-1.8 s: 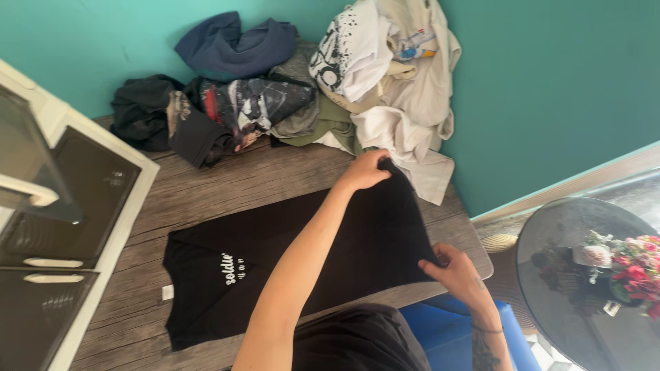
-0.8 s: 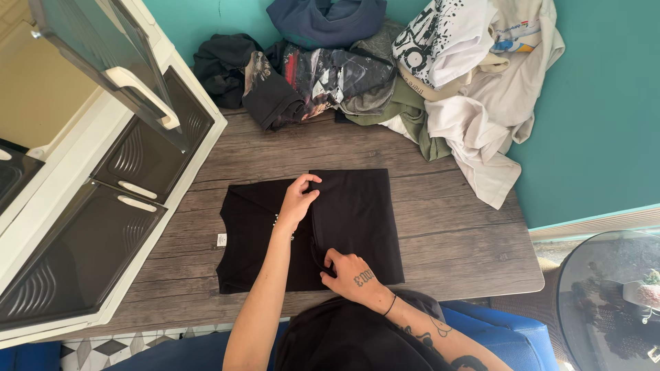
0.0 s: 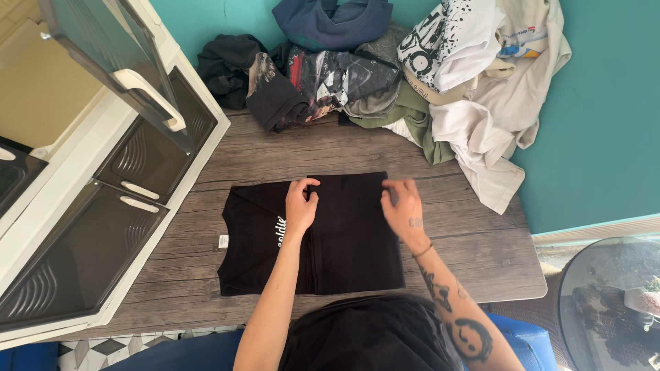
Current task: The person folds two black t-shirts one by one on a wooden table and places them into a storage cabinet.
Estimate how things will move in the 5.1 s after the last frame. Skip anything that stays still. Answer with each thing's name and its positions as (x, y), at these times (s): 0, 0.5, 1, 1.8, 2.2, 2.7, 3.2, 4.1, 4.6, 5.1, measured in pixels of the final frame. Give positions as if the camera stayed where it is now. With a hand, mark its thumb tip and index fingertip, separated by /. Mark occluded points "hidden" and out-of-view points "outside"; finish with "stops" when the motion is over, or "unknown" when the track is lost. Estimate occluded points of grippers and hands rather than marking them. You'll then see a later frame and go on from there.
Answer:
black t-shirt with orange boost logo: (312, 234) (313, 235) (312, 232) (305, 233) (305, 233) (306, 233) (329, 219) (354, 213) stops
left hand: (316, 192)/(317, 183) (313, 194)/(316, 183) (309, 195)/(310, 180) (353, 254)/(332, 223) (365, 269)/(349, 236) (406, 281)/(405, 254) (348, 263)/(328, 229) (361, 258)/(353, 226) (321, 242)/(300, 217) (346, 268)/(334, 239)
right hand: (383, 194)/(383, 185) (363, 197)/(381, 168) (364, 199)/(379, 169) (348, 208)/(361, 175) (356, 194)/(360, 173) (344, 201)/(338, 179) (374, 247)/(391, 214) (358, 251)/(360, 220) (385, 227)/(404, 201) (363, 258)/(361, 231)

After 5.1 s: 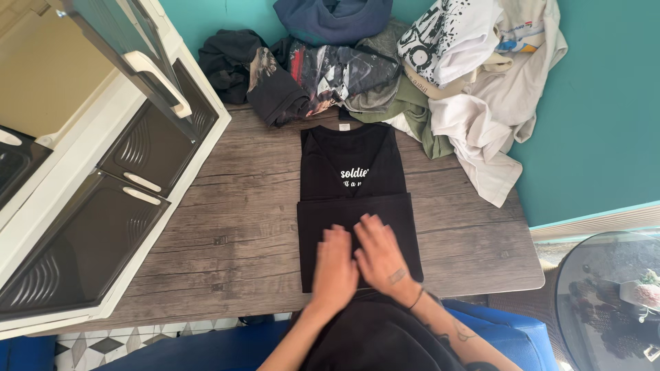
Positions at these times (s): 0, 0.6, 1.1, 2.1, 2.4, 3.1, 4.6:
black t-shirt with orange boost logo: (355, 206) (355, 206) (355, 206) (356, 213) (355, 213) (355, 209) (347, 225)
left hand: (348, 260)/(336, 231) (337, 275)/(319, 241) (307, 285)/(299, 280) (306, 289)/(304, 300) (309, 296)/(301, 283) (306, 287)/(310, 281) (304, 235)/(281, 220)
right hand: (365, 250)/(363, 223) (394, 251)/(410, 219) (415, 280)/(425, 272) (420, 280)/(422, 284) (422, 278)/(430, 266) (422, 283)/(419, 272) (397, 217)/(413, 198)

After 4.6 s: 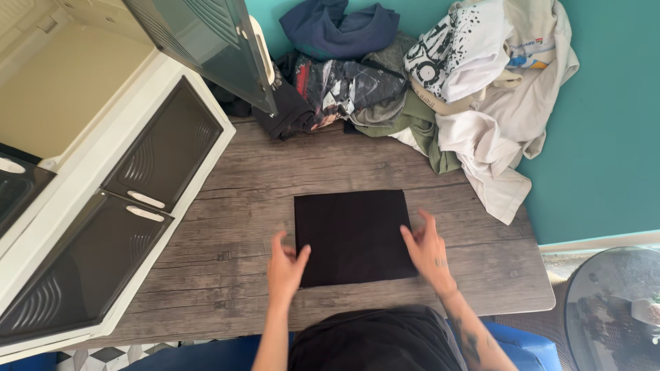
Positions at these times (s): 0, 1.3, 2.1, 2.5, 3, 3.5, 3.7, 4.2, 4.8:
black t-shirt with orange boost logo: (353, 237) (354, 232) (356, 232) (355, 237) (355, 237) (355, 237) (357, 237) (360, 240) (391, 244)
left hand: (309, 248)/(285, 232) (305, 263)/(299, 268) (309, 272)/(300, 271) (310, 263)/(299, 247) (340, 264)/(320, 233) (330, 267)/(299, 238) (330, 267)/(298, 237) (333, 271)/(314, 238) (326, 267)/(306, 238)
right hand: (403, 230)/(419, 211) (406, 257)/(412, 250) (411, 257)/(423, 251) (402, 248)/(408, 238) (376, 242)/(395, 210) (398, 241)/(415, 230) (398, 237)/(416, 225) (397, 238)/(413, 240) (434, 228)/(426, 225)

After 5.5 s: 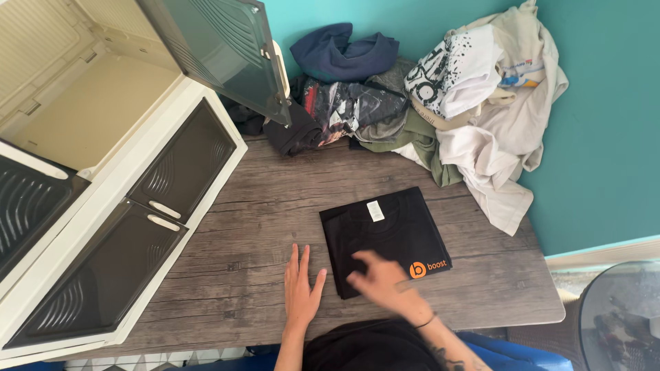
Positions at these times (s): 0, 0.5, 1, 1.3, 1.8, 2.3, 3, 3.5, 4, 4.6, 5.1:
black t-shirt with orange boost logo: (384, 239) (379, 242) (371, 259) (372, 261) (372, 253) stops
left hand: (324, 269)/(306, 245) (337, 256)/(330, 252) (328, 244)/(318, 229) (327, 235)/(322, 229) (324, 223)/(320, 220) (323, 217)/(319, 215) (337, 236)/(334, 229) (364, 277)/(353, 249) (342, 264)/(318, 236) (321, 221)/(315, 220) (320, 223)/(310, 221)
right hand: (354, 271)/(361, 249) (422, 239)/(438, 227) (409, 236)/(420, 217) (408, 229)/(413, 221) (408, 217)/(414, 210) (412, 219)/(411, 206) (410, 219)/(415, 206) (376, 273)/(378, 246) (392, 253)/(407, 226) (416, 218)/(422, 217) (414, 217)/(421, 215)

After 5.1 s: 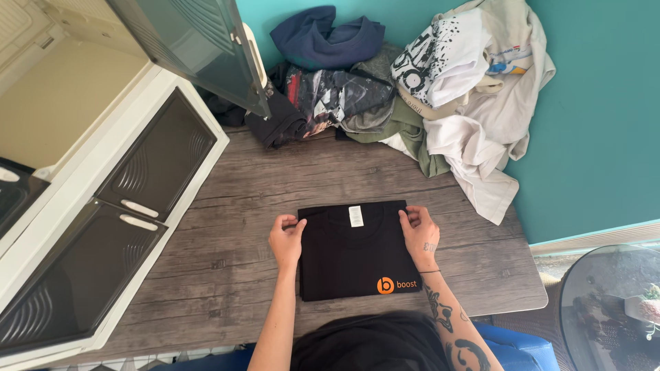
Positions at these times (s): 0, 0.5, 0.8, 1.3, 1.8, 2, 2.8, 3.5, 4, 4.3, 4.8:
tinted translucent cabinet door: (16, 197) (16, 197) (16, 197) (16, 197) (16, 197) (16, 197) (16, 197) (16, 197) (16, 197) (16, 197) outside
left hand: (305, 221)/(295, 219) (299, 221)/(291, 219) (306, 250)/(297, 240) (305, 281)/(296, 277) (302, 277)/(295, 274) (311, 277)/(306, 266) (332, 278)/(307, 249) (332, 241)/(308, 213) (269, 223)/(254, 205) (65, 203)/outside (48, 202)/(12, 220)
right hand: (400, 213)/(408, 211) (407, 213)/(408, 211) (404, 222)/(406, 212) (404, 261)/(416, 248) (406, 256)/(412, 253) (403, 258)/(404, 251) (379, 264)/(401, 231) (368, 231)/(381, 202) (357, 202)/(383, 169) (286, 143)/(310, 87) (244, 54)/(248, 23)

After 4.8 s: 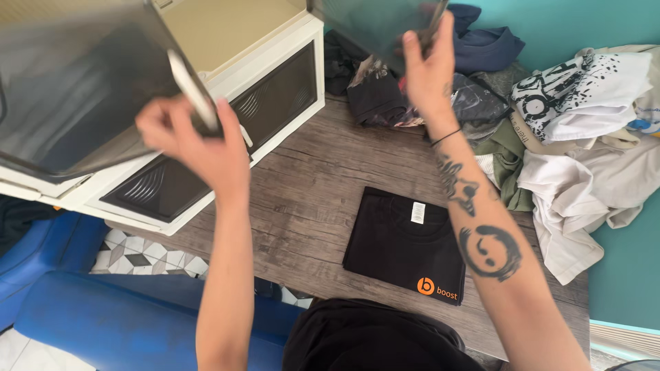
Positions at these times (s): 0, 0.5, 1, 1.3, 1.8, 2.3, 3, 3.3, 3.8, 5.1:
black t-shirt with orange boost logo: (406, 244) (406, 244) (406, 244) (406, 244) (406, 244) (414, 242) (323, 182) (213, 113) (98, 89) (54, 100)
tinted translucent cabinet door: (88, 88) (1, 268) outside outside outside stops
left hand: (222, 104)/(197, 107) (36, 341)/outside (71, 344)/outside (114, 298)/(93, 310) (291, 228)/(287, 218) (373, 236)/(358, 220) (271, 202)/(252, 179) (150, 159)/(116, 125) (12, 113)/outside (131, 158)/(87, 138)
right hand: (408, 35)/(426, 9) (431, 39)/(434, 37) (435, 43)/(439, 41) (428, 60)/(438, 51) (467, 213)/(493, 216) (447, 251)/(469, 250) (375, 160)/(369, 143) (298, 76)/(272, 49) (158, 26)/(151, 11) (239, 39)/(255, 34)

